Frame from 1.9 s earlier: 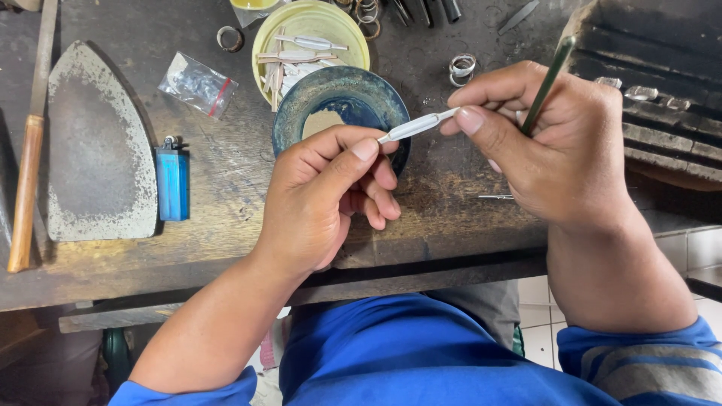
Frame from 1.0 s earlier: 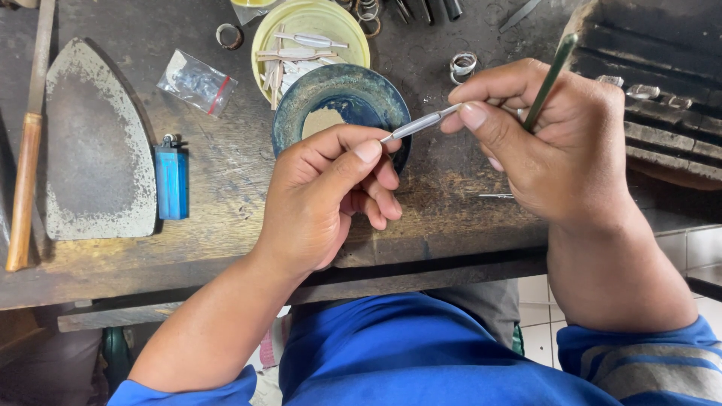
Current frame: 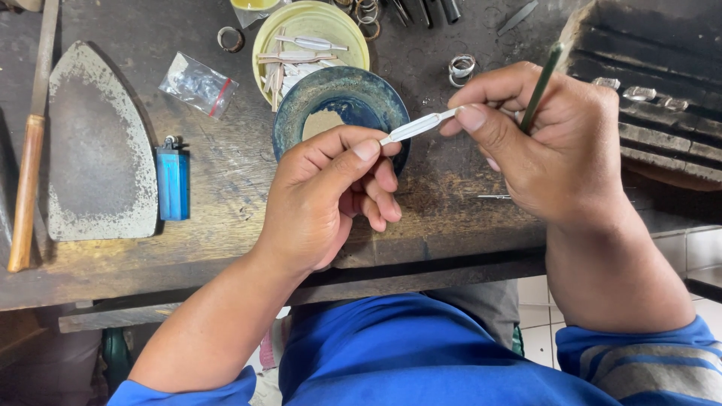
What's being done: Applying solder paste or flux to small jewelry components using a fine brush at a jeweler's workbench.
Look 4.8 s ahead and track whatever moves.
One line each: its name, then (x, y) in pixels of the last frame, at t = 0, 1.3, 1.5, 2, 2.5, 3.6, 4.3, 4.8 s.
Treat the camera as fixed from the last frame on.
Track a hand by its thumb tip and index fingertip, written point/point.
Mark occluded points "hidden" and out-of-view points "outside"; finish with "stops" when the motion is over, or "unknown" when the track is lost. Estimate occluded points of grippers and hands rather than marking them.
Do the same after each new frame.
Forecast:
flat silver ring blank strip: (416, 126) (398, 128) (383, 124) (396, 91) (400, 98) (413, 83) stops
fine green paintbrush: (530, 113) (510, 131) (487, 142) (494, 40) (621, 41) (584, 74) (589, 68) (578, 65)
left hand: (375, 146)/(397, 150) (404, 161)/(414, 138) (404, 144)/(413, 134) (420, 109)/(422, 124) (422, 120)/(421, 127) (422, 124)/(429, 104) stops
right hand: (456, 106)/(455, 108) (442, 114)/(443, 116) (425, 129)/(432, 128) (507, 98)/(496, 21) (601, 52)/(567, 20) (580, 76)/(589, 64) (596, 68)/(605, 54) (547, 63)/(542, 58)

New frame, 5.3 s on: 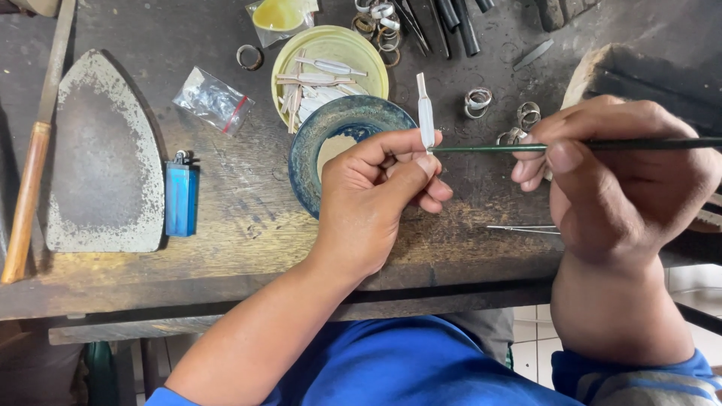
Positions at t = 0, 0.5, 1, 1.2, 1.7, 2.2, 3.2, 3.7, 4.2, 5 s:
flat silver ring blank strip: (425, 118) (436, 127) (429, 123) (314, 125) (253, 162) (265, 167) (296, 180) (296, 180) hidden hidden
fine green paintbrush: (592, 144) (598, 134) (602, 118) (601, 114) (598, 111) (589, 72) outside outside outside (522, 162)
patterned silver ring: (516, 138) (516, 138) (516, 138) (516, 138) (516, 138) (516, 138) (516, 138) (475, 130) (418, 119) (343, 150)
left hand: (431, 158)/(439, 141) (439, 168)/(447, 147) (427, 172)/(429, 143) (332, 168)/(310, 146) (246, 179)/(249, 171) (304, 24)/(310, 32) (500, 196)/(499, 178) (530, 140)/(515, 152) (421, 134)/(426, 133) (334, 156)/(339, 139)
right hand: (559, 140)/(553, 128) (572, 133)/(564, 119) (624, 122)/(598, 112) (612, 113)/(591, 103) (616, 111)/(580, 110) (542, 117)/(555, 74) outside outside outside (458, 185)/(453, 167)

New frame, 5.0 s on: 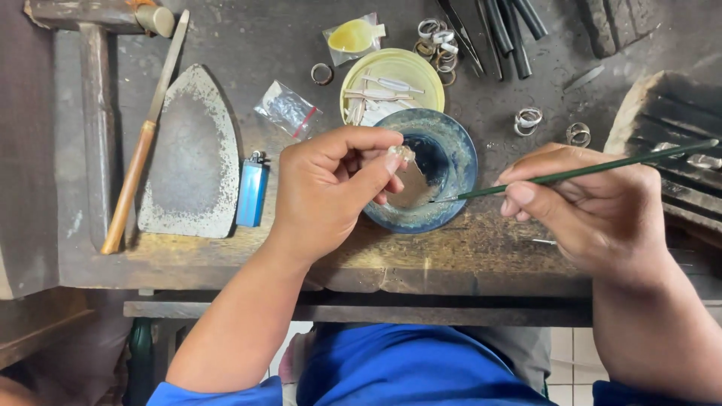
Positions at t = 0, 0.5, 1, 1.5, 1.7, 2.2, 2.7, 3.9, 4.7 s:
fine green paintbrush: (575, 173) (567, 174) (563, 176) (562, 176) (560, 177) (573, 174) (584, 171) (523, 108) (527, 105)
patterned silver ring: (400, 157) (396, 156) (392, 146) (397, 153) (400, 159) (403, 161) (397, 149) (387, 152) (388, 152)
left hand: (396, 160)/(402, 145) (392, 158)/(400, 144) (386, 148)/(394, 153) (390, 154)/(398, 153) (397, 163)/(404, 147) (396, 162)/(400, 147) (388, 151)/(389, 140) (377, 147)/(380, 143) (377, 147)/(385, 135)
right hand: (509, 192)/(505, 175) (503, 189)/(498, 179) (500, 192)/(498, 181) (498, 194)/(495, 180) (491, 187)/(493, 180) (645, 206)/(636, 235) (549, 175)/(554, 160) (490, 109)/(490, 114) (486, 109)/(489, 114)

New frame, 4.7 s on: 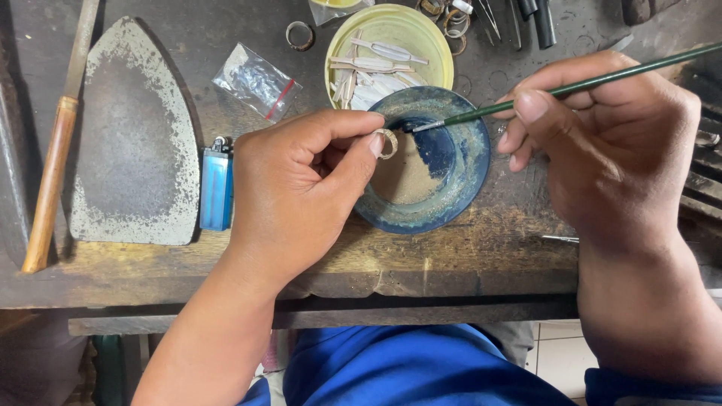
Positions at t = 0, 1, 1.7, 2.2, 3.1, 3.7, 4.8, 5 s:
fine green paintbrush: (570, 89) (604, 151) (588, 158) (587, 160) (576, 100) (592, 139) (593, 163) (605, 142)
patterned silver ring: (385, 143) (391, 150) (392, 151) (393, 150) (387, 147) (389, 152) (394, 157) (394, 166)
left hand: (373, 139)/(383, 124) (381, 147)/(388, 143) (386, 147)/(389, 150) (385, 149)/(389, 149) (378, 145)/(385, 135) (381, 148)/(388, 133) (383, 151)/(391, 138) (390, 160)/(399, 148)
right hand: (517, 92)/(515, 98) (574, 155)/(553, 152) (549, 162)/(534, 178) (553, 160)/(543, 167) (521, 97)/(521, 105) (571, 139)/(553, 133) (574, 171)/(584, 146) (609, 144)/(601, 126)

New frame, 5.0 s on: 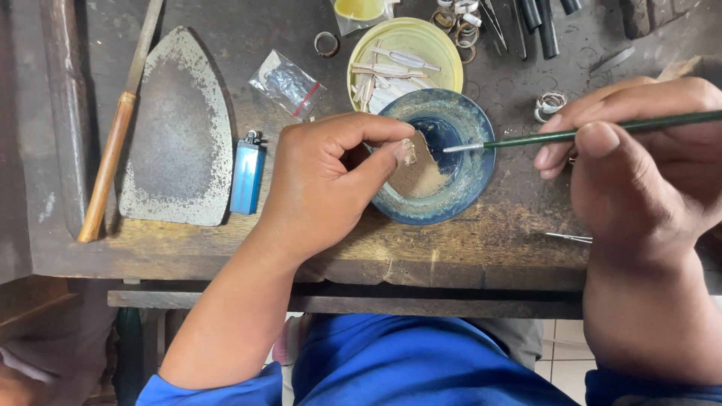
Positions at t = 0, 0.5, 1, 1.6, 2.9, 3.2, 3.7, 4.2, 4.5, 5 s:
fine green paintbrush: (594, 131) (582, 151) (589, 113) (577, 104) (582, 143) (574, 117) (715, 229) (601, 220) (674, 220) (497, 181)
patterned silver ring: (406, 152) (410, 158) (405, 155) (405, 154) (402, 154) (399, 150) (403, 153) (407, 155) (419, 152) (426, 167)
left hand: (403, 147)/(411, 136) (410, 152)/(418, 140) (401, 150)/(414, 137) (398, 150)/(410, 138) (397, 151)/(400, 166) (391, 147)/(387, 165) (394, 155)/(389, 167) (400, 155)/(393, 168) (408, 157)/(407, 163) (413, 172)/(415, 163)
right hand: (596, 131)/(592, 118) (562, 159)/(555, 146) (558, 110)/(544, 115) (525, 105)/(526, 115) (535, 150)/(531, 145) (501, 137)/(513, 147) (641, 215)/(642, 210) (534, 203)/(546, 194) (654, 231)/(606, 201) (456, 172)/(456, 151)

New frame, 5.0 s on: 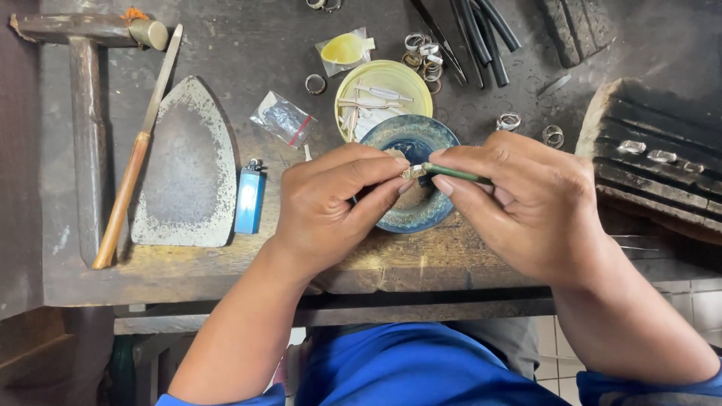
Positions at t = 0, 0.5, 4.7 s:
fine green paintbrush: (474, 178) (465, 185) outside
left hand: (405, 176)/(406, 169) (415, 184)/(416, 167) (421, 356)/(390, 384)
right hand: (440, 174)/(438, 156) (444, 181)/(440, 169) outside/(672, 278)

